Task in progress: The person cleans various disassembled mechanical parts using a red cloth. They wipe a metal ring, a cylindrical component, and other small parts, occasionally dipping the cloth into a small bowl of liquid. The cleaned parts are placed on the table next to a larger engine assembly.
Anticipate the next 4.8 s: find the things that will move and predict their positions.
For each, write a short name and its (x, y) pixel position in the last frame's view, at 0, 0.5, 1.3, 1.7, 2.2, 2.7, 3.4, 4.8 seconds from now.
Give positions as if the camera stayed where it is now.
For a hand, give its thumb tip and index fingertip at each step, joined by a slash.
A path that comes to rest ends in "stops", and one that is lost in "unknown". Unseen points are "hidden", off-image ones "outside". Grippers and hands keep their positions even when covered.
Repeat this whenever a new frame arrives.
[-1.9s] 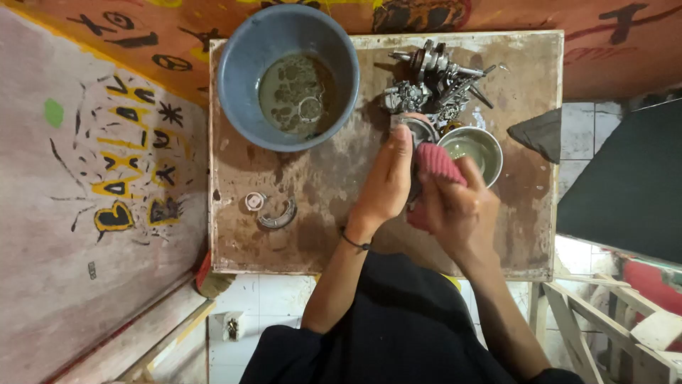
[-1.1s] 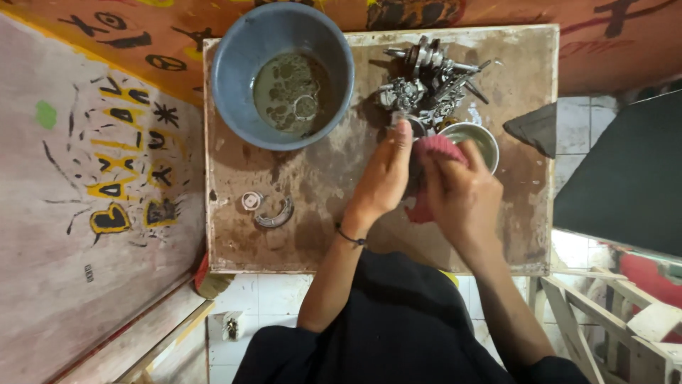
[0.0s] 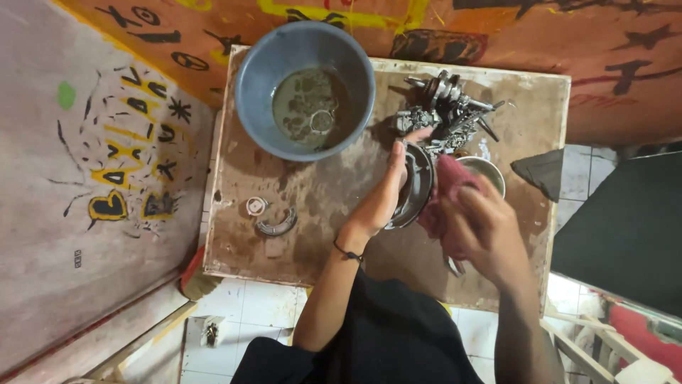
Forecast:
curved metal brake shoe: (417, 187) (421, 186) (422, 176) (431, 176) (436, 178) (449, 179) (424, 192) (421, 153)
red cloth: (444, 197) (432, 213) (431, 218) (441, 212) (447, 210) (472, 175) (445, 178) (427, 179)
left hand: (393, 142)/(431, 130) (410, 157)/(434, 143) (409, 174)/(440, 154) (427, 168)/(453, 175) (436, 178)/(455, 145) (456, 186)/(462, 151) (430, 153)/(445, 139) (406, 152)/(426, 173)
right hand: (447, 205)/(451, 194) (443, 195)/(434, 182) (443, 202)/(431, 192) (451, 204)/(449, 198) (465, 197)/(457, 190) (476, 171)/(477, 171) (447, 171)/(445, 177) (423, 187)/(428, 187)

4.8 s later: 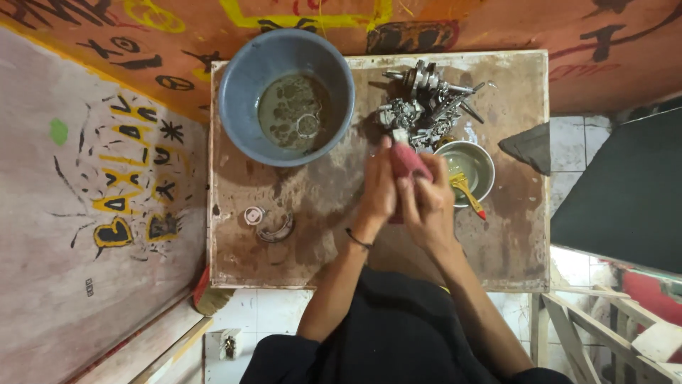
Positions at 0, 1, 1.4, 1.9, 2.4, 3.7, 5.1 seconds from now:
curved metal brake shoe: (399, 144) (372, 141) (368, 162) (360, 149) (398, 163) (383, 156) (385, 165)
red cloth: (406, 171) (406, 195) (418, 160) (424, 188) (417, 156) (402, 166) (404, 177)
left hand: (383, 145)/(407, 164) (342, 122)/(361, 122) (332, 125)/(355, 147) (306, 123)/(346, 134) (394, 131)/(393, 124) (355, 120)/(398, 110) (349, 130)/(382, 133)
right hand: (403, 178)/(409, 178) (412, 188)/(411, 190) (426, 154)/(413, 155) (453, 178)/(442, 186) (412, 157)/(419, 152) (403, 171)/(406, 162) (407, 170)/(407, 153)

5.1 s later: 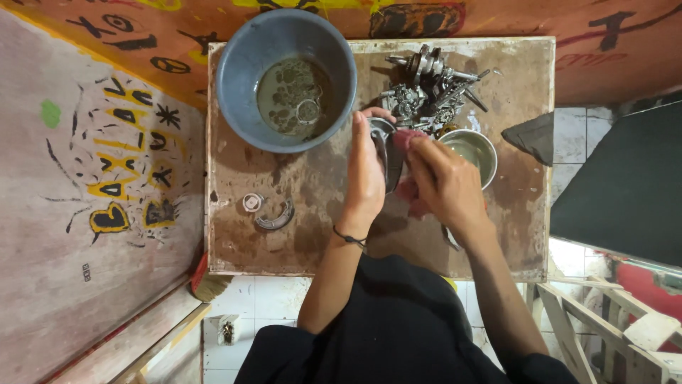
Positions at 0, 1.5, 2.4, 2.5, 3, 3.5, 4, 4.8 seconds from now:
curved metal brake shoe: (389, 153) (395, 148) (388, 158) (385, 159) (392, 164) (392, 160) (401, 169) (395, 172)
red cloth: (408, 165) (408, 191) (402, 186) (401, 195) (417, 172) (424, 183) (425, 175) (421, 200)
left hand: (352, 116)/(386, 120) (396, 135)/(398, 101) (387, 138)/(400, 129) (380, 136)/(398, 131) (387, 137)/(405, 123) (389, 138)/(403, 125) (397, 143)/(413, 131) (391, 146)/(410, 125)
right hand: (412, 158)/(412, 140) (415, 142)/(402, 143) (400, 165)/(402, 161) (403, 177)/(403, 165) (422, 159)/(423, 154) (435, 155)/(433, 154) (428, 158)/(431, 134) (431, 167)/(417, 145)

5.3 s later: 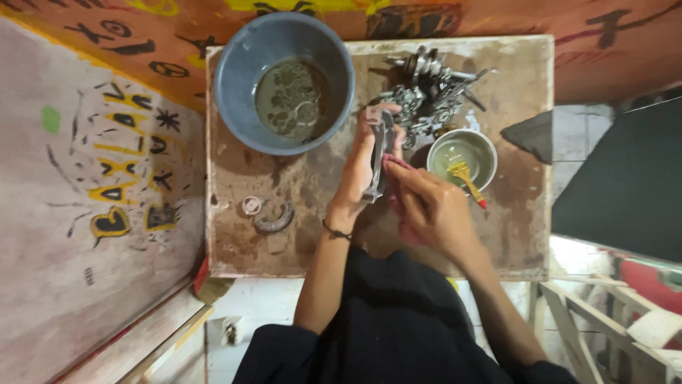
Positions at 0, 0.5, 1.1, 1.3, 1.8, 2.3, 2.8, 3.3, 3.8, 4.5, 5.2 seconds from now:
curved metal brake shoe: (380, 151) (374, 151) (377, 153) (368, 154) (368, 161) (351, 152) (363, 157) (358, 136) (388, 167) (390, 151) (383, 141)
red cloth: (402, 197) (390, 186) (400, 198) (385, 207) (397, 223) (403, 180) (383, 217) (384, 185) (407, 184) (411, 161) (398, 206)
left hand: (367, 128)/(392, 111) (341, 120)/(386, 136) (314, 132)/(382, 129) (323, 117)/(368, 135) (341, 130)/(378, 153) (302, 106)/(346, 136) (333, 119)/(374, 152) (329, 101)/(360, 106) (388, 126)/(414, 133) (379, 126)/(405, 132) (370, 109)/(402, 113)
right hand: (406, 190)/(391, 165) (398, 191)/(383, 166) (408, 175)/(395, 150) (394, 197)/(387, 174) (410, 185)/(390, 168) (394, 207)/(375, 185) (398, 181)/(384, 164) (394, 195)/(381, 173) (430, 179)/(407, 162) (407, 179)/(402, 158) (405, 193)/(387, 176)

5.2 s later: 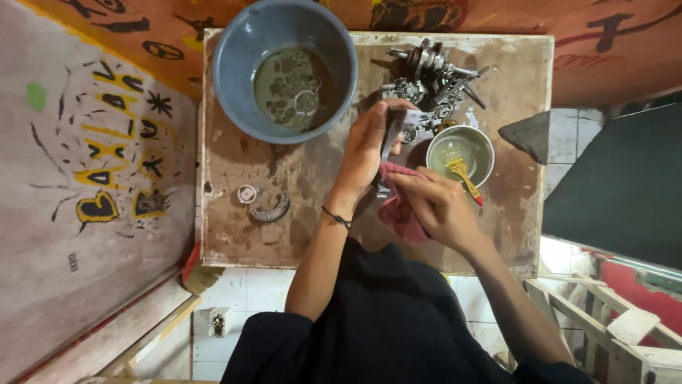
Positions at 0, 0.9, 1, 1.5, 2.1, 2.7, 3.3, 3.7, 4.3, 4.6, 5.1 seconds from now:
curved metal brake shoe: (390, 139) (375, 125) (376, 127) (384, 119) (348, 114) (377, 122) (377, 123) (373, 126) (356, 144) (365, 150) (382, 161)
red cloth: (401, 205) (412, 205) (406, 211) (407, 214) (414, 201) (395, 212) (405, 210) (403, 203) (368, 183) (384, 179) (403, 165)
left hand: (379, 105)/(410, 111) (357, 98)/(379, 97) (359, 96)/(380, 98) (369, 95)/(381, 108) (325, 80)/(358, 101) (358, 88)/(381, 99) (361, 88)/(383, 90) (358, 98)/(378, 94) (335, 113)/(365, 107) (363, 136)/(381, 127) (367, 135)/(394, 132)
right hand: (408, 192)/(391, 175) (432, 190)/(416, 176) (423, 193)/(406, 180) (423, 192)/(402, 182) (433, 183)/(417, 168) (414, 195)/(398, 184) (420, 188)/(403, 183) (428, 185)/(413, 170) (373, 161)/(361, 144) (391, 152)/(381, 134) (406, 173)/(391, 148)

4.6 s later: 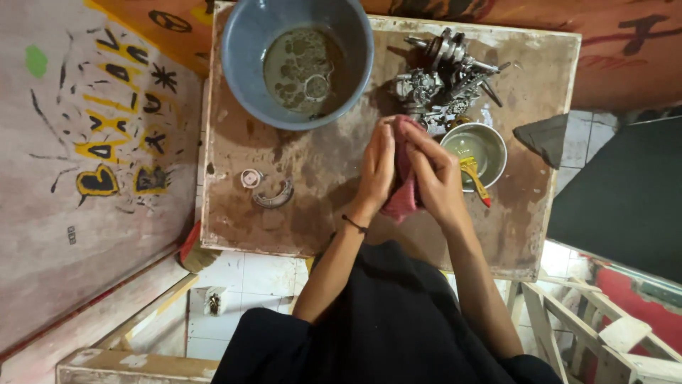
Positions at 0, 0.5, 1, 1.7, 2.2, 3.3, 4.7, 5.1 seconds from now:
curved metal brake shoe: (384, 144) (403, 158) (392, 163) (406, 171) (416, 156) (430, 127) (431, 139) (435, 174)
red cloth: (403, 176) (426, 164) (432, 166) (467, 181) (449, 161) (452, 156) (420, 202) (454, 203)
left hand: (385, 129)/(404, 121) (392, 129)/(418, 128) (366, 106)/(414, 126) (384, 98)/(416, 131) (395, 102)/(419, 141) (406, 119)/(436, 142) (417, 163)/(416, 134) (435, 185)/(435, 165)
right hand: (412, 149)/(404, 129) (427, 173)/(415, 145) (438, 178)/(425, 162) (489, 155)/(483, 133) (452, 168)/(438, 146) (454, 155)/(448, 129) (436, 194)/(421, 176) (479, 184)/(483, 160)

